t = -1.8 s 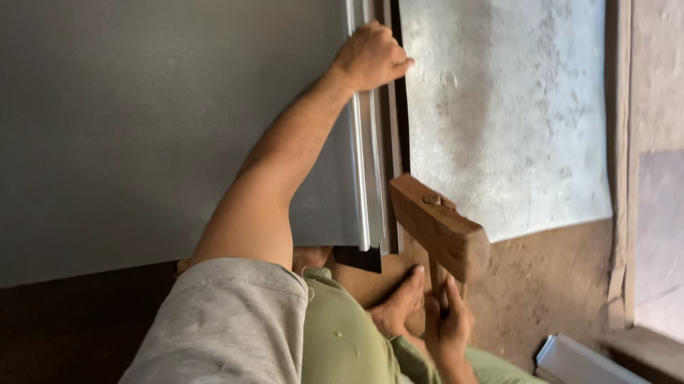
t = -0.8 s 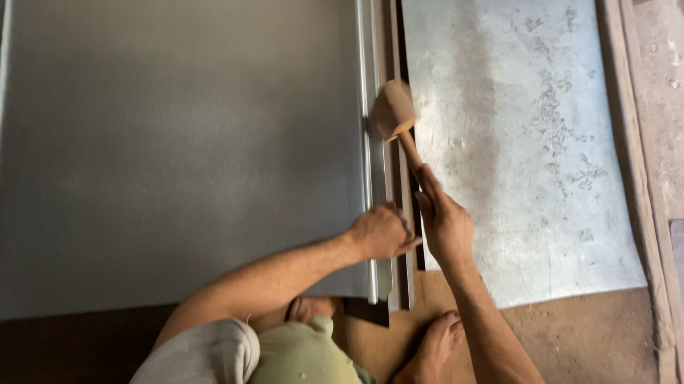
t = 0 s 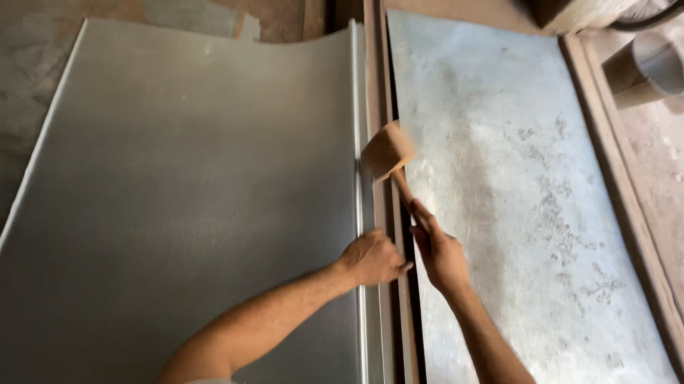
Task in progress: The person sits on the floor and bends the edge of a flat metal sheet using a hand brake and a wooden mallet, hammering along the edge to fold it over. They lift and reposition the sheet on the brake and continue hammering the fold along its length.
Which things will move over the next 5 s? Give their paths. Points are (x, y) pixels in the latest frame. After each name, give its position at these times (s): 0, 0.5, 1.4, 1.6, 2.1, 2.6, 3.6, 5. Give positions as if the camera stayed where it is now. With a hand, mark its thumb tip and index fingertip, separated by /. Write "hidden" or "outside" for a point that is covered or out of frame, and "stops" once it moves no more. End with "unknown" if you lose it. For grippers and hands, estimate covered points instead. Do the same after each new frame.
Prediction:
wooden mallet: (390, 157) (398, 96) (397, 22) (386, 30) (368, 8) (402, 65) (416, 87) (411, 284)
grey metal sheet with folded edge: (203, 203) (203, 185) (206, 172) (206, 171) (204, 173) (217, 169) (237, 160) (225, 200)
left hand: (413, 274)/(381, 274) (403, 227)/(376, 231) (399, 232)/(372, 239) (399, 232)/(376, 237) (397, 229)/(372, 235) (373, 170)/(358, 146) (358, 170)/(358, 153) (348, 221)/(354, 210)
right hand: (420, 227)/(428, 198) (409, 184)/(420, 154) (399, 109)/(411, 82) (395, 107)/(404, 85) (383, 73)/(388, 52) (400, 137)/(404, 146) (407, 137)/(400, 157) (411, 349)/(404, 373)

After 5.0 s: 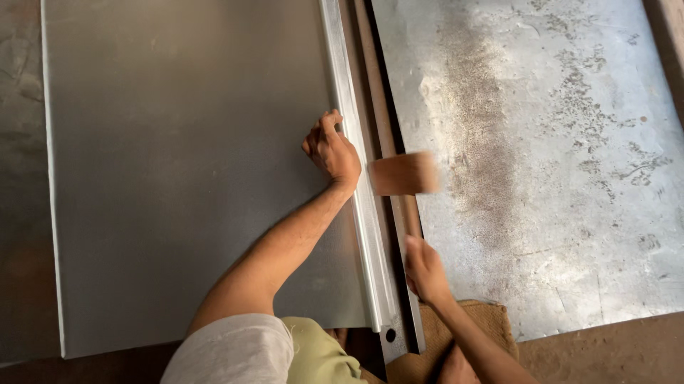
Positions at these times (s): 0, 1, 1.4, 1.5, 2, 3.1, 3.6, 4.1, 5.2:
wooden mallet: (405, 179) (439, 200) (448, 276) (441, 260) (450, 263) (456, 334) (514, 380) (410, 303) (461, 323)
grey metal sheet with folded edge: (203, 133) (218, 151) (224, 170) (217, 169) (196, 155) hidden hidden hidden (206, 199)
left hand: (331, 131)/(333, 117) (338, 130)/(337, 119) (385, 130)/(377, 126) (398, 145)/(384, 143) (400, 158)/(368, 167) unknown
right hand: (412, 237)/(409, 259) (426, 276)/(420, 299) (411, 343)/(415, 348) (398, 330)/(403, 328) (386, 322)/(397, 323) outside outside (432, 372)/(440, 370) outside

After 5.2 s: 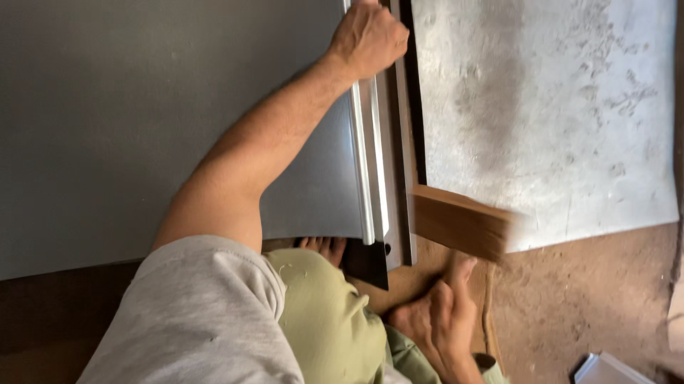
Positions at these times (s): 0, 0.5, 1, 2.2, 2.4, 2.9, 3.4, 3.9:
wooden mallet: (460, 227) (429, 177) (439, 235) outside outside outside outside outside
grey metal sheet with folded edge: (171, 75) (175, 73) (196, 75) outside outside outside outside outside
left hand: (405, 31)/(385, 48) (387, 16)/(385, 30) (389, 31)/(388, 35) outside outside outside outside outside
right hand: (470, 303)/(447, 315) (473, 258)/(452, 269) (459, 293)/(451, 290) (430, 22)/(434, 41) outside outside outside outside

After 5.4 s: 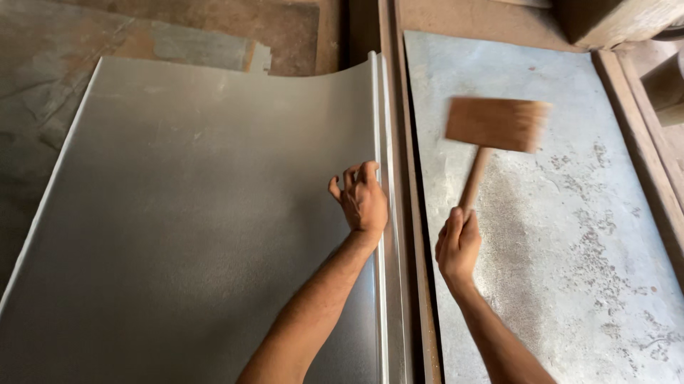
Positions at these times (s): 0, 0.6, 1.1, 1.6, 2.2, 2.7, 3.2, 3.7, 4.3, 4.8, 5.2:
wooden mallet: (493, 130) (462, 81) (428, 119) (468, 277) (496, 244) (473, 171) (454, 107) (419, 63) (442, 204) (627, 362) outside
grey metal sheet with folded edge: (224, 213) (226, 213) (225, 216) (211, 210) (216, 204) (212, 208) (214, 219) (212, 217) (207, 234) (190, 258) (201, 264)
left hand: (371, 177)/(375, 166) (372, 175)/(375, 167) (385, 169)/(375, 159) (383, 175)/(365, 160) (376, 175)/(373, 175) (375, 175)/(373, 176) (377, 178)/(374, 174) (383, 179)/(382, 175) (386, 172)/(381, 170) (383, 243)/(366, 226) (380, 242)/(372, 235)
right hand: (455, 211)/(447, 225) (433, 147)/(424, 162) (417, 176)/(417, 188) (459, 356)/(462, 364) (454, 312)/(441, 333) (447, 231)/(434, 254) (434, 151)/(425, 175) (416, 88)/(411, 119) (440, 267)/(437, 286) outside outside

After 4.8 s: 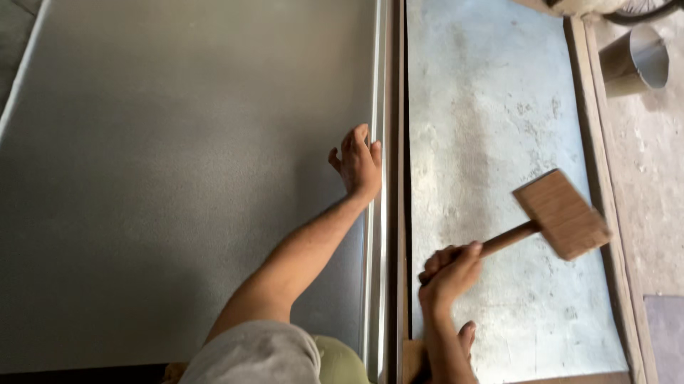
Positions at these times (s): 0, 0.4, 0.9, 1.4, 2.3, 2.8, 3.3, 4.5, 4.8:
wooden mallet: (555, 218) (427, 280) (419, 234) (485, 138) (545, 328) (466, 374) (453, 317) (522, 160) (465, 87)
grey metal sheet with folded edge: (198, 139) (210, 144) (204, 143) (198, 149) (233, 173) (233, 176) (234, 179) (212, 151) (218, 139)
left hand: (376, 145)/(363, 127) (374, 144)/(368, 136) (375, 142)/(371, 138) (379, 143)/(371, 126) (383, 162)/(368, 139) unknown
right hand: (470, 248)/(450, 262) (465, 351)/(447, 351) (409, 295)/(401, 317) (449, 162)/(430, 183) (489, 366)/(454, 363) outside outside (470, 203)/(453, 221) (448, 142)/(438, 161)

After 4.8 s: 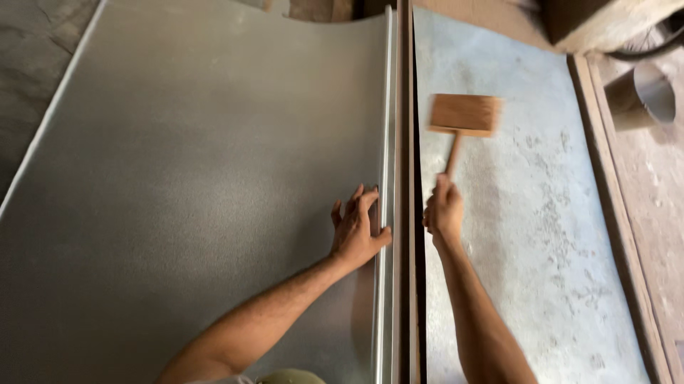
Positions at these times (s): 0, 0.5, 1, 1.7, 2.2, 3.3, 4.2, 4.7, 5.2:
wooden mallet: (463, 119) (450, 165) (455, 216) stops
grey metal sheet with folded edge: (219, 165) (225, 160) (240, 180) (219, 208) (233, 222) (278, 277) outside outside outside
left hand: (387, 232)/(372, 195) (384, 237)/(372, 204) (235, 253)/(226, 236) outside outside outside (162, 357)/(110, 366) (157, 325)/(149, 317) outside
right hand: (448, 172)/(439, 191) (443, 217)/(442, 231) (395, 265)/(404, 263) (369, 278)/(391, 274) (397, 260)/(409, 249) (509, 220)/(488, 182) unknown

